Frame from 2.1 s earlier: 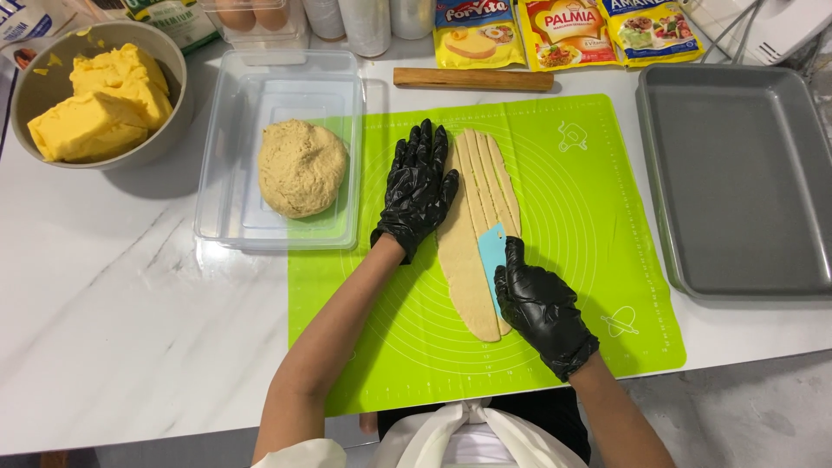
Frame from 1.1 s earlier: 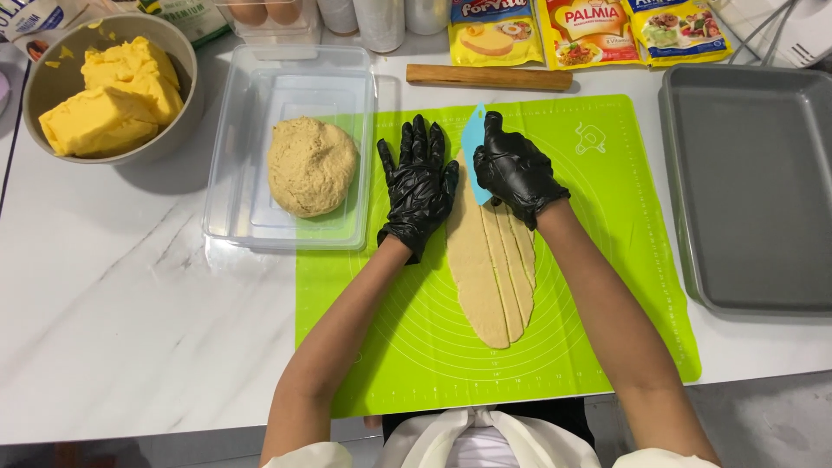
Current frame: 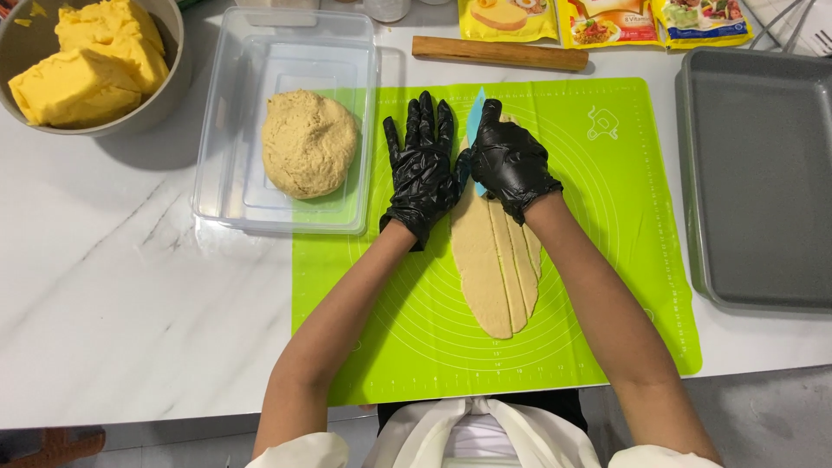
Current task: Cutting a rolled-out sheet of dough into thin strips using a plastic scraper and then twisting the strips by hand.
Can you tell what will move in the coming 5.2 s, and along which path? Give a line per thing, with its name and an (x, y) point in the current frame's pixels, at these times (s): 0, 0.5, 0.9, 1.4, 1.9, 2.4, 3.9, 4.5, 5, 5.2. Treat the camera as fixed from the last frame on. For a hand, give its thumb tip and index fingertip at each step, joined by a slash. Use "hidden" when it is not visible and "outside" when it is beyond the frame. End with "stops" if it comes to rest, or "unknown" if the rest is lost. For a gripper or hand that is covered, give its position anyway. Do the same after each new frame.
light blue plastic dough scraper: (476, 134) (471, 124) (465, 86) (469, 125) (476, 161) (480, 207) (493, 295) (493, 295) (505, 293) (515, 234)
right hand: (470, 158)/(480, 122) (464, 144)/(480, 98) (461, 105)/(473, 77) (463, 141)/(476, 120) (473, 194)/(491, 138) (505, 216)/(499, 184) (503, 320)/(515, 287) (498, 321)/(513, 284) (510, 346)/(529, 319) (519, 249)/(547, 224)

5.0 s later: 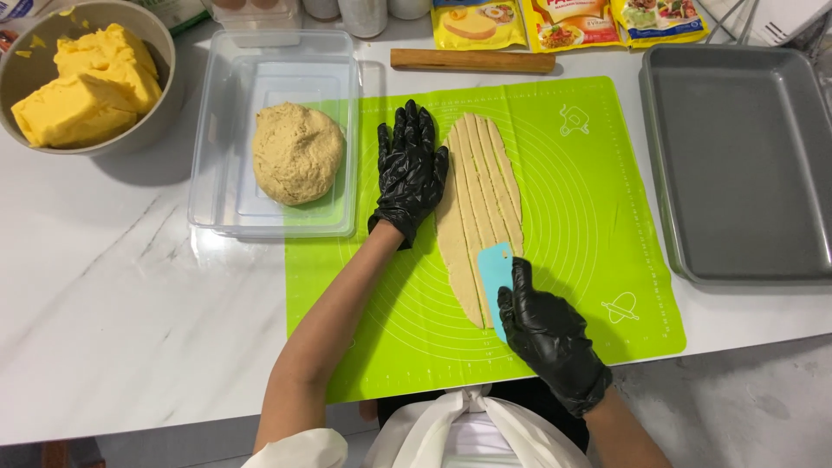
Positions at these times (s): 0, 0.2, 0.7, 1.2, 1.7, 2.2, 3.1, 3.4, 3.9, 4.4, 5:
light blue plastic dough scraper: (494, 282) (499, 224) (450, 146) (448, 141) (448, 139) (444, 125) (443, 117) (447, 138) (454, 188) (457, 227) (466, 268)
left hand: (443, 151)/(429, 112) (437, 149)/(419, 111) (428, 166)/(421, 125) (448, 192)/(441, 143) (450, 191)/(442, 144) (447, 193)/(442, 148) (443, 189)/(441, 146) stops
right hand: (501, 333)/(518, 306) (504, 238)/(528, 212) (449, 139)/(465, 107) (451, 149)/(464, 105) (451, 166)/(466, 109) (443, 166)/(460, 114) (438, 141)/(445, 127) (445, 164)/(452, 147) (463, 202)/(473, 183) (471, 255)/(482, 234) (483, 318)/(494, 294)

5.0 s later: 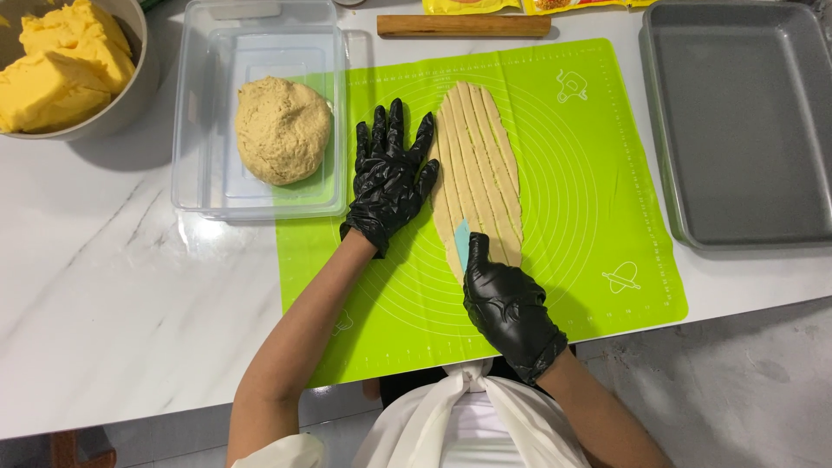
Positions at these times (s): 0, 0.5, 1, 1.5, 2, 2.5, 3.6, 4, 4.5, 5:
light blue plastic dough scraper: (463, 247) (459, 221) (459, 230) (547, 174) (560, 88) (561, 81) (563, 88) (557, 70) (587, 69) (587, 69)
thin dough strip: (506, 140) (506, 140) (506, 140) (506, 140) (506, 140) (506, 140) (501, 152) (507, 146) (559, 121) (563, 172)
left hand: (435, 162)/(433, 119) (438, 161)/(435, 119) (437, 162)/(434, 119) (435, 162)/(434, 117) (463, 166)/(475, 138) (483, 160)/(488, 141) (505, 84)/(483, 84) (518, 97)/(515, 89) (559, 92)/(576, 61) (536, 171)/(561, 138)
right hand: (481, 297)/(492, 272) (467, 264)/(481, 238) (460, 273)/(480, 248) (549, 181)/(586, 148) (572, 83)/(600, 43) (556, 109)/(557, 70) (551, 112)/(604, 80) (546, 96)/(582, 45) (550, 143)/(553, 112) (597, 197)/(598, 161)

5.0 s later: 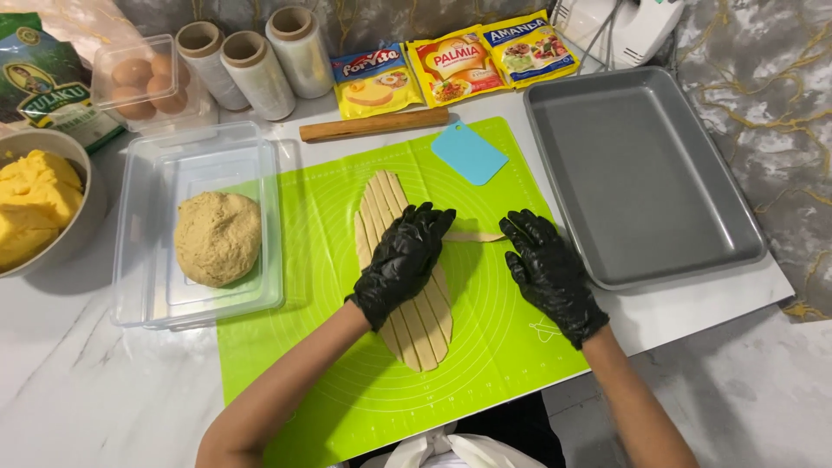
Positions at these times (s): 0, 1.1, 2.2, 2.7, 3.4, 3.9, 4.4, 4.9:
thin dough strip: (473, 237) (501, 236) (508, 230) (499, 238) (494, 255) (476, 247) (479, 246) (532, 262)
left hand: (444, 241)/(460, 211) (501, 280)/(488, 216) (512, 272)/(507, 216) (490, 258)/(487, 208) (487, 289)/(492, 239) (458, 277)/(463, 233) (465, 271)/(476, 232) (474, 279)/(481, 239)
right hand: (508, 254)/(500, 223) (489, 293)/(501, 239) (490, 265)/(518, 216) (504, 274)/(524, 221) (474, 304)/(495, 247) (463, 301)/(483, 244) (467, 286)/(485, 228) (459, 302)/(484, 243)

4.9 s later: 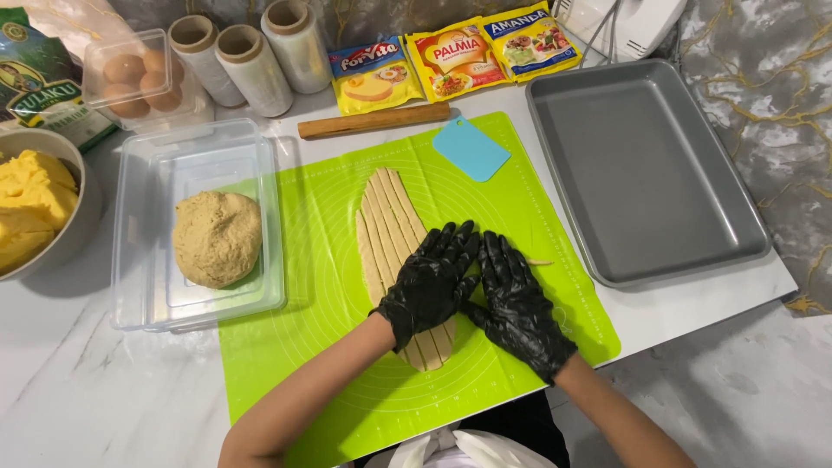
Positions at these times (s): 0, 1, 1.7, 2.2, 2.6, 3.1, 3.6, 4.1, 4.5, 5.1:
thin dough strip: (533, 261) hidden (498, 243) (503, 245) (450, 231) (453, 232) (505, 248) (505, 256) (489, 263) (472, 263)
left hand: (474, 278)/(482, 238) (483, 287)/(495, 249) (476, 259)/(489, 220) (491, 259)/(504, 224) (505, 275)/(516, 244) (499, 294)/(506, 250) (466, 272)/(471, 224) (453, 246)/(458, 206) (447, 236)/(455, 196) (433, 230)/(447, 194)
right hand: (460, 302)/(484, 242) (485, 302)/(493, 251) (500, 275)/(519, 226) (488, 280)/(508, 230) (493, 290)/(505, 245) (495, 313)/(509, 260) (515, 286)/(534, 237) (528, 307)/(552, 256) (501, 346)/(523, 289) (499, 347)/(521, 293)

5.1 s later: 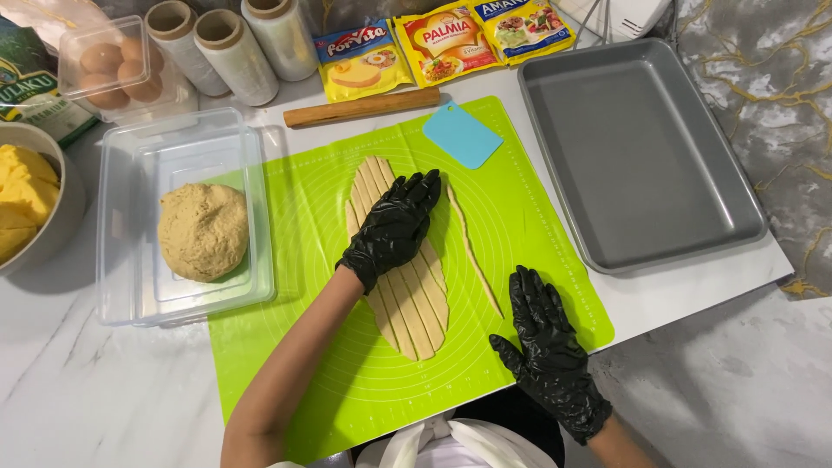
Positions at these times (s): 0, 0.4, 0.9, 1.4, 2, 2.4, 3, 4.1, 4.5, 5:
thin dough strip: (469, 252) (469, 252) (458, 245) (467, 238) (504, 231) (500, 220) (483, 218) (494, 234) (492, 229) (488, 228)
left hand: (427, 217)/(440, 180) (430, 208)/(448, 172) (465, 183)/(466, 175) (464, 203)/(467, 195) (496, 225)/(508, 209) (472, 201)/(483, 186) (435, 209)/(437, 184) (477, 227)/(488, 203) (476, 215)/(478, 197) (471, 217)/(476, 199)
right hand: (494, 335)/(515, 280) (485, 332)/(490, 284) (474, 312)/(453, 302) (484, 256)/(481, 248) (508, 221)/(513, 205) (506, 208)/(511, 187) (503, 245)/(495, 231) (512, 239)/(513, 220) (495, 233)/(502, 212) (488, 254)/(498, 225)

